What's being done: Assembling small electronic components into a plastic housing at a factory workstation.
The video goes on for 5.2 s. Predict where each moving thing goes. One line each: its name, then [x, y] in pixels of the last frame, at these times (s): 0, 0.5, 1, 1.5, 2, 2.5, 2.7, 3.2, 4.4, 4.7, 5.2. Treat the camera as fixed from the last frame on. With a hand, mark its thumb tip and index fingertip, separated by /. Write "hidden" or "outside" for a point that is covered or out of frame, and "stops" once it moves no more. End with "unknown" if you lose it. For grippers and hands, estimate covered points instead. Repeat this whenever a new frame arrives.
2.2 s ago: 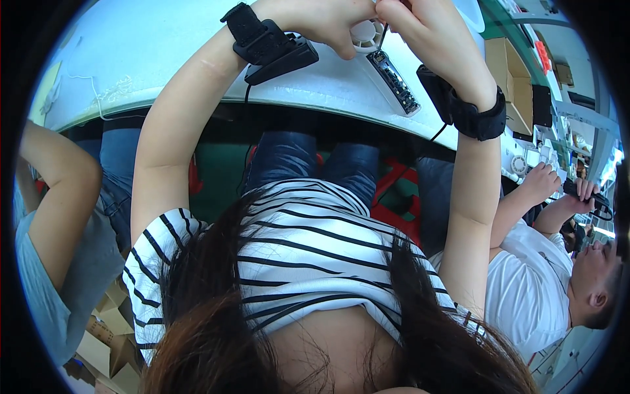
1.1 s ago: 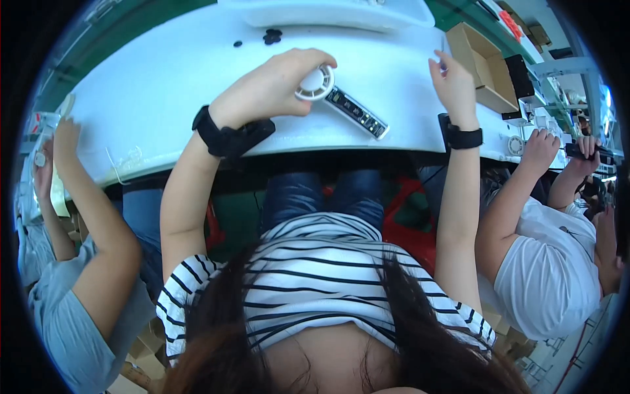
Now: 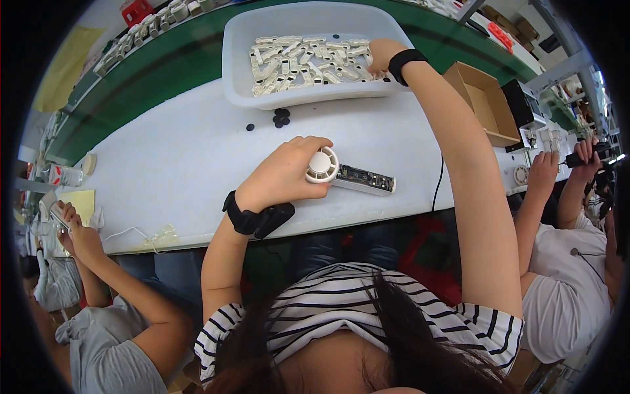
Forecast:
white handheld fan: [340, 172] [338, 170] [342, 171] [339, 168] [336, 164] [339, 162] [338, 168] [352, 171] [339, 153] [339, 150] [350, 152]
white cover plate with black button: hidden [379, 44] [367, 151] [358, 168] [353, 164] [351, 161] [355, 169] [356, 179] [344, 159] [344, 156] [350, 156]
left hand: [323, 186]/[329, 146] [325, 184]/[328, 146] [325, 188]/[324, 151] [327, 186]/[326, 148] [332, 179]/[330, 144] [343, 168]/[341, 157] [348, 174]/[345, 158] [341, 192]/[337, 173] [340, 172]/[331, 146] [339, 169]/[330, 145] [335, 165]/[332, 153]
right hand: [373, 72]/[381, 66] [383, 48]/[377, 39] [381, 156]/[375, 135] [369, 175]/[364, 163] [367, 169]/[362, 159] [361, 166]/[358, 155] [364, 179]/[359, 160] [357, 185]/[360, 158] [350, 167]/[353, 144] stops

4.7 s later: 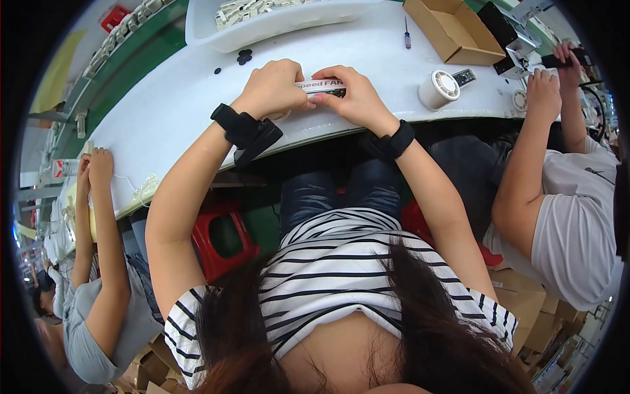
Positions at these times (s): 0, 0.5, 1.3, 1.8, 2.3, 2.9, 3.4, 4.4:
white handheld fan: [305, 89] [317, 88] [297, 92] [177, 96] [165, 94] [177, 87] stops
white handheld fan: [451, 85] [451, 85] [451, 85] [451, 85] [443, 82] [341, 71] [331, 79] [286, 68]
white cover plate with black button: [313, 95] [319, 93] hidden hidden hidden [178, 94] stops
left hand: [306, 106]/[295, 85] [302, 103]/[297, 92] [291, 101]/[301, 78] [171, 112]/[174, 93] [159, 108]/[178, 97] [310, 85]/[315, 40] [313, 90]/[323, 58] [286, 97]/[280, 66]
right hand: [314, 98]/[315, 76] [315, 101]/[317, 78] [307, 100]/[305, 87] [475, 97]/[464, 71] [453, 90]/[451, 72] [362, 85]/[368, 65] [345, 105]/[355, 82] outside

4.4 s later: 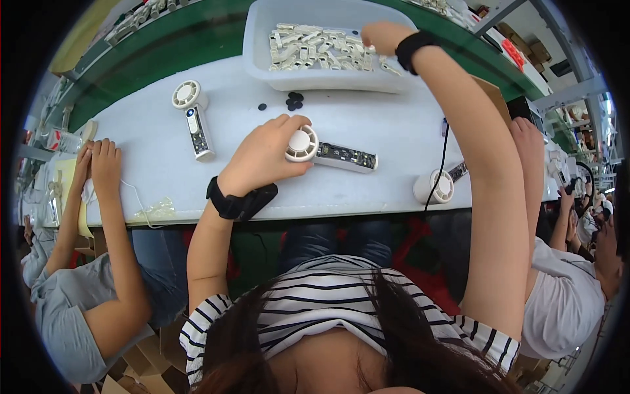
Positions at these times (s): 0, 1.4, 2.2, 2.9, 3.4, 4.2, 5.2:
white handheld fan: [320, 152] [316, 165] [317, 164] [315, 160] [315, 162] [317, 165] [330, 169]
white cover plate with black button: hidden [353, 131] [343, 143] [342, 144] stops
left hand: [307, 164]/[308, 127] [312, 167]/[300, 132] [314, 168]/[303, 132] [312, 167]/[303, 132] [313, 167]/[304, 131] [323, 162]/[322, 130] [328, 155]/[325, 143]
right hand: [375, 42]/[372, 40] [349, 138]/[342, 127] [340, 149]/[330, 135] [343, 145]/[338, 131] [342, 144]/[335, 134] [355, 143]/[354, 138] [349, 149]/[348, 139]

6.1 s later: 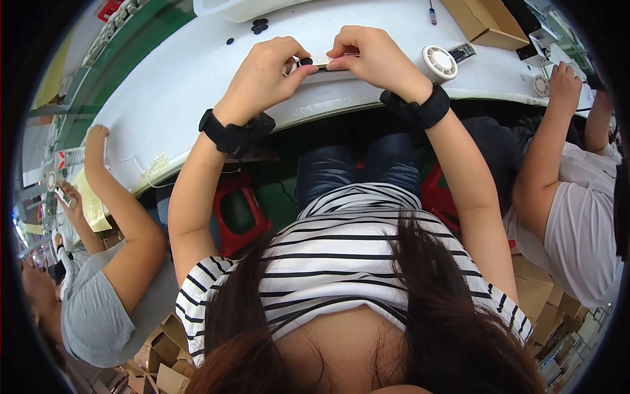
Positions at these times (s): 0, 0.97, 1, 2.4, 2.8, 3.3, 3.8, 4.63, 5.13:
white handheld fan: [305, 70] [314, 73] [313, 72] [324, 64] [309, 55] [277, 38] [153, 73] [166, 77] hidden
white handheld fan: [448, 59] [448, 59] [448, 59] [448, 59] [448, 59] [448, 59] [448, 59] [343, 40] [338, 35]
white cover plate with black button: [318, 62] [325, 80] [325, 79] [330, 70] [326, 59] [274, 51] [221, 63] [162, 87] hidden
left hand: [311, 70]/[301, 62] [317, 84]/[312, 62] [317, 84]/[312, 61] [313, 75]/[308, 55] [251, 22]/[250, 19] [313, 43]/[277, 30] [163, 75]/[144, 83] [161, 69]/[147, 56] [108, 244]/[103, 229]
right hand: [333, 61]/[335, 53] [333, 85]/[335, 56] [334, 85]/[335, 56] [324, 73]/[331, 53] [332, 67]/[335, 50] [290, 110]/[296, 62] [469, 73]/[464, 40] [371, 64]/[381, 44] outside

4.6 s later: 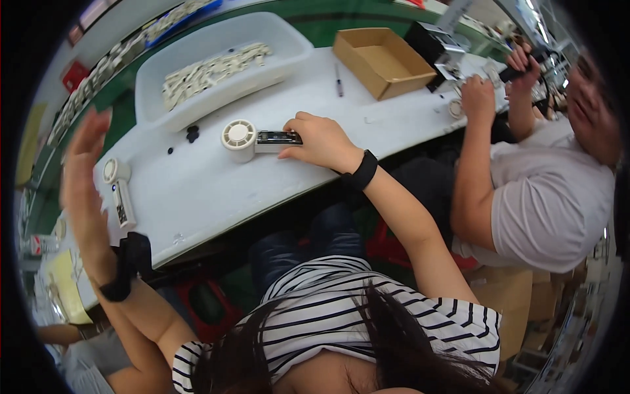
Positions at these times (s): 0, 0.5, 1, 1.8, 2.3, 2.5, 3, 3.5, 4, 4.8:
white handheld fan: [257, 140] [250, 139] [250, 139] [250, 139] [250, 139] [250, 139] [255, 138] [249, 157] stops
white cover plate with black button: hidden hidden hidden hidden [272, 58] [268, 57] [280, 82] [280, 140] [267, 142] [325, 124]
translucent plastic parts bin: [222, 74] [222, 74] [222, 74] [211, 82] [212, 75] [206, 76] [209, 83] stops
left hand: [115, 179]/[103, 163] [89, 340]/[82, 324] [73, 335]/[57, 299] [196, 125]/[195, 111] [189, 120]/[191, 110] [192, 121]/[189, 106] [253, 147]/[249, 119] [247, 166]/[241, 144] [244, 170]/[239, 146] [243, 164]/[244, 136]
right hand: [286, 155]/[292, 132] [288, 73]/[291, 63] [268, 62]/[270, 61] [268, 80]/[269, 77] [267, 69]/[272, 58] [268, 67]/[271, 57] [285, 90]/[284, 73] [285, 147]/[281, 133] [274, 147]/[271, 136] [334, 87]/[346, 82]

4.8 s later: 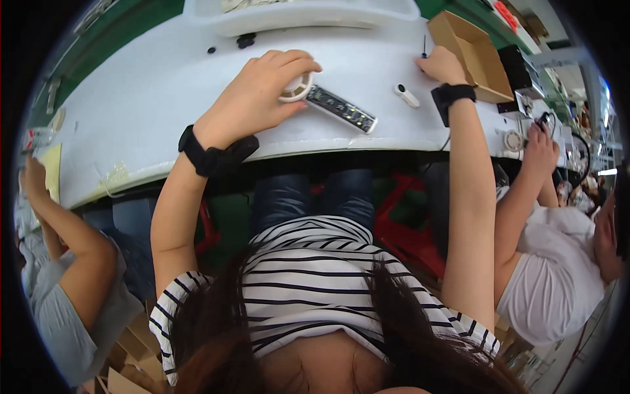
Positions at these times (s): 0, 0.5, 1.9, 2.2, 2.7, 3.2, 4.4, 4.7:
blue-handled screwdriver: [424, 55] [393, 82] [302, 81] [303, 68] [422, 37] [444, 46] [413, 31] [413, 31]
white cover plate with black button: [407, 95] [407, 95] [407, 95] [407, 95] [407, 95] [407, 95] [399, 94] [336, 100]
left hand: [300, 99]/[316, 70] [299, 100]/[315, 71] [299, 99]/[321, 63] [303, 105]/[325, 66] [299, 103]/[314, 75] [299, 102]/[311, 69] [298, 108]/[306, 75] [303, 112]/[309, 82]
right hand: [415, 57]/[428, 57] [407, 77]/[406, 63] [290, 31]/[308, 35] [296, 37]/[314, 38] [442, 46]/[440, 33] [437, 49]/[446, 54] [395, 103]/[402, 91] [341, 103]/[343, 88]

